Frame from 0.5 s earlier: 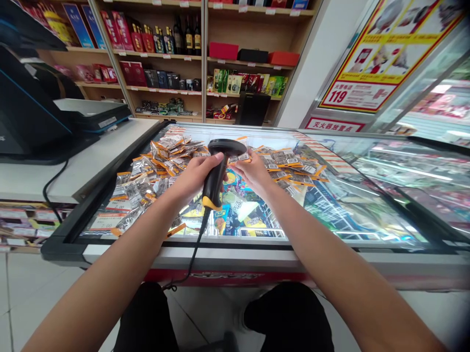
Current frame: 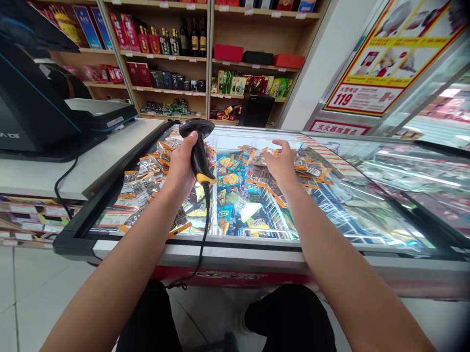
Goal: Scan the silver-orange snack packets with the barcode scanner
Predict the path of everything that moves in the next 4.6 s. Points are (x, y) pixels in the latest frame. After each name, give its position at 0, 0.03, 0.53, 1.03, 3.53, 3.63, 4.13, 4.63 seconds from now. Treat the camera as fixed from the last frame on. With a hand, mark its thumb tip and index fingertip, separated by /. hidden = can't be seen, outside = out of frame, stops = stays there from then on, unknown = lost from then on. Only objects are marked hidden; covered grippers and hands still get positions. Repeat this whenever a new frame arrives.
black and yellow barcode scanner: (198, 149) (198, 149) (196, 147) (201, 151) (213, 165) (212, 162) (210, 160) (191, 141)
silver-orange snack packet: hidden hidden hidden (215, 156) (243, 142) (242, 145) (239, 148) hidden
left hand: (194, 126)/(203, 144) (194, 126)/(203, 144) (193, 123)/(201, 142) (201, 127)/(206, 147) (225, 151)/(218, 166) (221, 147)/(217, 162) (219, 145)/(215, 159) (201, 128)/(196, 142)

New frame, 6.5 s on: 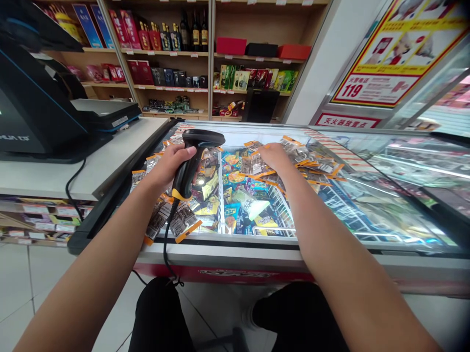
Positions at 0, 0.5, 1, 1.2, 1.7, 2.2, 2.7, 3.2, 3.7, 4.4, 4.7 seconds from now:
black and yellow barcode scanner: (191, 158) (194, 162) (194, 163) (191, 160) (187, 152) (184, 151) (196, 167) (201, 181) (177, 144) (176, 142) (190, 154)
heap of silver-orange snack packets: (308, 163) (301, 162) (320, 165) (319, 164) (308, 166) stops
silver-orange snack packet: hidden hidden hidden hidden (205, 151) (203, 151) (246, 157) (250, 157) hidden hidden hidden
silver-orange snack packet: hidden hidden hidden hidden hidden hidden hidden hidden hidden (209, 157) (218, 149)
left hand: (198, 149)/(196, 160) (202, 152)/(198, 161) (202, 155)/(199, 163) (199, 150)/(197, 159) (193, 137)/(193, 153) (191, 136)/(189, 152) (204, 157)/(202, 165) (213, 173)/(207, 186) (176, 128)/(187, 144) (175, 124)/(183, 140) (194, 140)/(196, 153)
right hand: (255, 149)/(264, 151) (238, 162)/(244, 158) (257, 161)/(266, 158) (258, 150)/(266, 155) (195, 174)/(195, 165) (215, 159)/(210, 162) (239, 143)/(245, 146) (242, 143)/(247, 145) (261, 140)/(257, 140) (213, 156)/(215, 156) (230, 148)/(229, 138)

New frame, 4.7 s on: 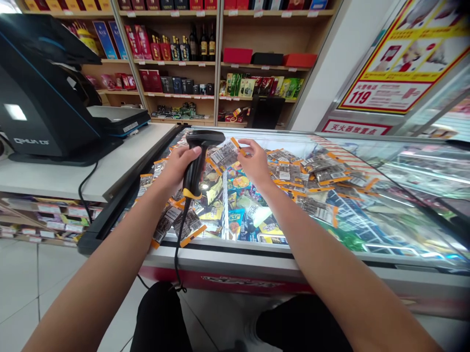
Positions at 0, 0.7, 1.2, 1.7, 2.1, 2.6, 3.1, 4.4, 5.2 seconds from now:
black and yellow barcode scanner: (198, 159) (204, 171) (183, 147) (182, 147) (190, 155) (203, 176) (184, 150) (206, 177) (191, 156)
silver-orange snack packet: (225, 154) (234, 169) hidden hidden hidden hidden hidden hidden hidden
silver-orange snack packet: hidden hidden hidden (199, 164) (226, 157) (240, 153) hidden hidden hidden
left hand: (202, 147)/(203, 159) (216, 165)/(209, 174) (183, 129)/(187, 146) (184, 129)/(187, 144) (196, 141)/(196, 156) (216, 171)/(209, 180) (188, 134)/(191, 150) (219, 170)/(211, 177) (196, 141)/(196, 157)
right hand: (236, 154)/(236, 144) (242, 155)/(235, 151) (243, 154)/(235, 148) (198, 167)/(192, 162) (236, 147)/(237, 146) (246, 142)/(244, 139) (257, 142)/(254, 133) (246, 140)/(248, 140) (226, 160)/(226, 156)

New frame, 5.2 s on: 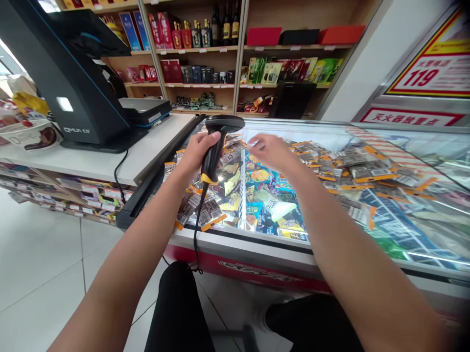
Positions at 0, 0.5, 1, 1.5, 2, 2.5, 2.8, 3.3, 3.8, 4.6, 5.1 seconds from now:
black and yellow barcode scanner: (216, 145) (215, 144) (216, 145) (228, 163) (205, 136) (208, 139) (216, 148) (227, 163) (206, 143) (174, 144) (190, 189)
silver-orange snack packet: (210, 213) (209, 214) (237, 151) (260, 133) (277, 149) hidden hidden hidden hidden hidden hidden
silver-orange snack packet: hidden hidden hidden hidden hidden hidden (241, 149) (264, 145) hidden hidden hidden
silver-orange snack packet: hidden hidden hidden hidden hidden hidden hidden hidden hidden (196, 175) (230, 160)
left hand: (223, 129)/(220, 146) (221, 126)/(223, 144) (224, 131)/(221, 147) (242, 157)/(233, 164) (207, 116)/(213, 138) (208, 119)/(215, 139) (225, 135)/(222, 150) (239, 159)/(232, 167) (203, 130)/(215, 145) (173, 128)/(182, 144) (197, 187)/(195, 187)
right hand: (249, 150)/(248, 146) (211, 211)/(211, 196) (243, 155)/(250, 151) (263, 136)/(267, 137) (272, 147)/(278, 142) unknown

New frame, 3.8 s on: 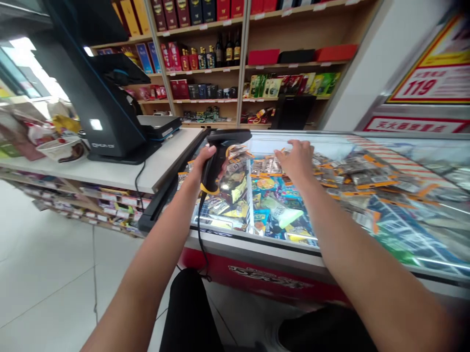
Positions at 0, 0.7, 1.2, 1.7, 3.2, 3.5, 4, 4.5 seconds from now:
black and yellow barcode scanner: (217, 156) (190, 157) (204, 196) (207, 199) (175, 171) (189, 172) (235, 185) (236, 184)
silver-orange snack packet: hidden (206, 184) (236, 170) (242, 171) hidden hidden hidden hidden
silver-orange snack packet: hidden hidden hidden hidden (193, 184) (240, 173) (281, 163) (283, 164)
left hand: (217, 147)/(225, 158) (191, 145)/(196, 157) (211, 194)/(207, 194) (215, 200)/(210, 200) (169, 162)/(182, 170) (187, 163)/(195, 174) (244, 180)/(239, 185) (245, 180)/(241, 188)
right hand: (274, 150)/(280, 146) (208, 186)/(212, 189) (238, 157)/(238, 161) (244, 155)/(245, 158) (197, 186)/(194, 187) (235, 163)/(238, 161) (273, 153)/(278, 152) (273, 152)/(278, 151)

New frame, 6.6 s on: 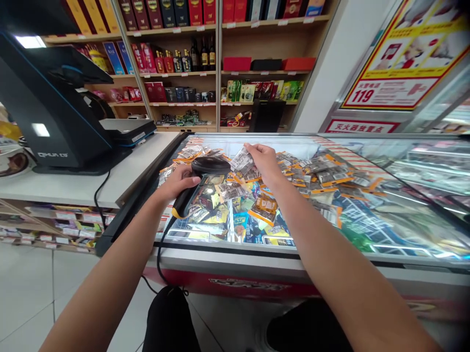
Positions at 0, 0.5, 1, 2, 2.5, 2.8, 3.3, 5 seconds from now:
black and yellow barcode scanner: (195, 182) (193, 179) (179, 165) (177, 164) (192, 177) (184, 168) (170, 157) (209, 189)
silver-orange snack packet: (242, 161) (234, 173) (254, 166) hidden hidden hidden hidden hidden
silver-orange snack packet: hidden hidden hidden (208, 170) (230, 169) (237, 165) (235, 173) hidden
left hand: (202, 179)/(200, 184) (199, 176)/(199, 182) (179, 155)/(185, 165) (179, 151)/(184, 164) (199, 168)/(198, 178) (187, 156)/(190, 167) (163, 138)/(177, 149) (213, 173)/(218, 192)
right hand: (243, 143)/(250, 155) (236, 153)/(246, 164) (259, 150)/(261, 158) (220, 159)/(217, 157) (233, 154)/(232, 152) (247, 152)/(245, 147) (192, 191)/(188, 184) unknown

